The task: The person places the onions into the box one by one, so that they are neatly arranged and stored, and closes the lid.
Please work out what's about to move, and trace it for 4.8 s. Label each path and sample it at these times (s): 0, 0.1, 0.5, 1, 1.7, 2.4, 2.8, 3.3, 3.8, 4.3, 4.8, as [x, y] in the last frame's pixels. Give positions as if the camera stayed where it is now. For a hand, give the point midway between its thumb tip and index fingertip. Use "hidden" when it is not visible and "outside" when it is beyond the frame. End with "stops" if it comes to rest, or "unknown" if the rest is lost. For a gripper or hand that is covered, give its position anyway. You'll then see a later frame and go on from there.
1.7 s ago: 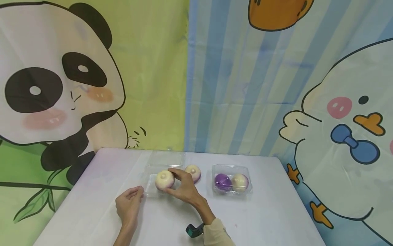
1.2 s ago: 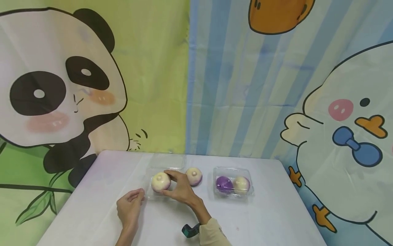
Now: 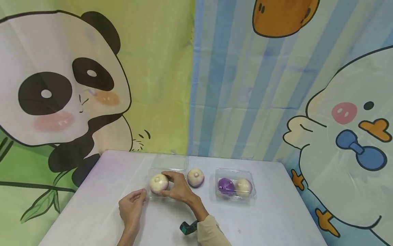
right hand: [157, 184] [157, 185] [155, 185] [156, 186] [156, 188] [157, 188] [159, 187] [164, 182] [174, 176] [184, 173] [191, 173]

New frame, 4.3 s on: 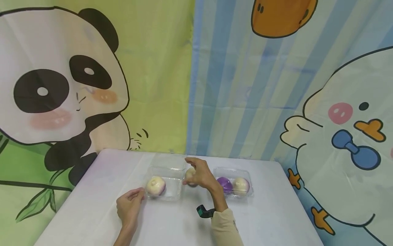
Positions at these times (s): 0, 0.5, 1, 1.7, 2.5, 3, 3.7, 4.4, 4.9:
right hand: [182, 172] [189, 172] [191, 175] [191, 177] stops

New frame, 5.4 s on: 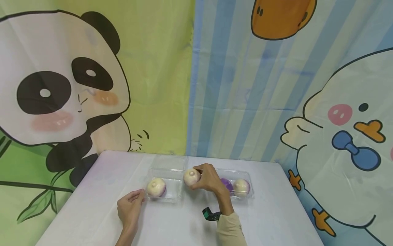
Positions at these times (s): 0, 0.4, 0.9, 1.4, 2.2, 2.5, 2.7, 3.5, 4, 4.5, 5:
white and purple onion: [192, 178] [188, 178] [184, 180] [181, 181] [178, 183] [176, 184] [176, 185] [174, 187] stops
right hand: [189, 179] [184, 181] [181, 183] [178, 185] [174, 187] [173, 189] [173, 190] [173, 195] [173, 195] [173, 194] [171, 189]

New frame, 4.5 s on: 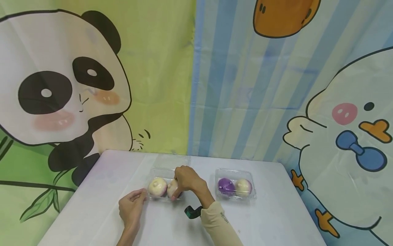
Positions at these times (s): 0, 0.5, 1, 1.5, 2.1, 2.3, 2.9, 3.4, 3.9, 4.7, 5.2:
right hand: [174, 194] [172, 188] [175, 172] [186, 166] [188, 165] stops

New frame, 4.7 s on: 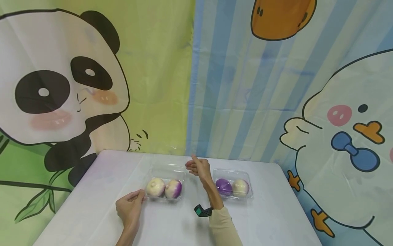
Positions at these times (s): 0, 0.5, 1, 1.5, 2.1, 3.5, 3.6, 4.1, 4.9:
right hand: [188, 160] [186, 163] [184, 165] [183, 169] [182, 174] [182, 180] stops

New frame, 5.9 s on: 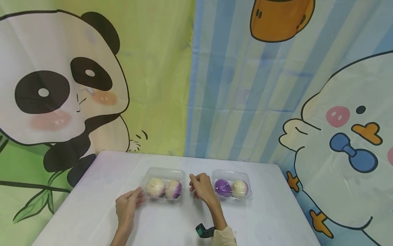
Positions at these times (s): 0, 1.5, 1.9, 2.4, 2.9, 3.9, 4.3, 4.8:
right hand: [188, 182] [179, 199] [178, 201] [178, 201] [177, 202] [177, 201] [178, 201] [180, 198]

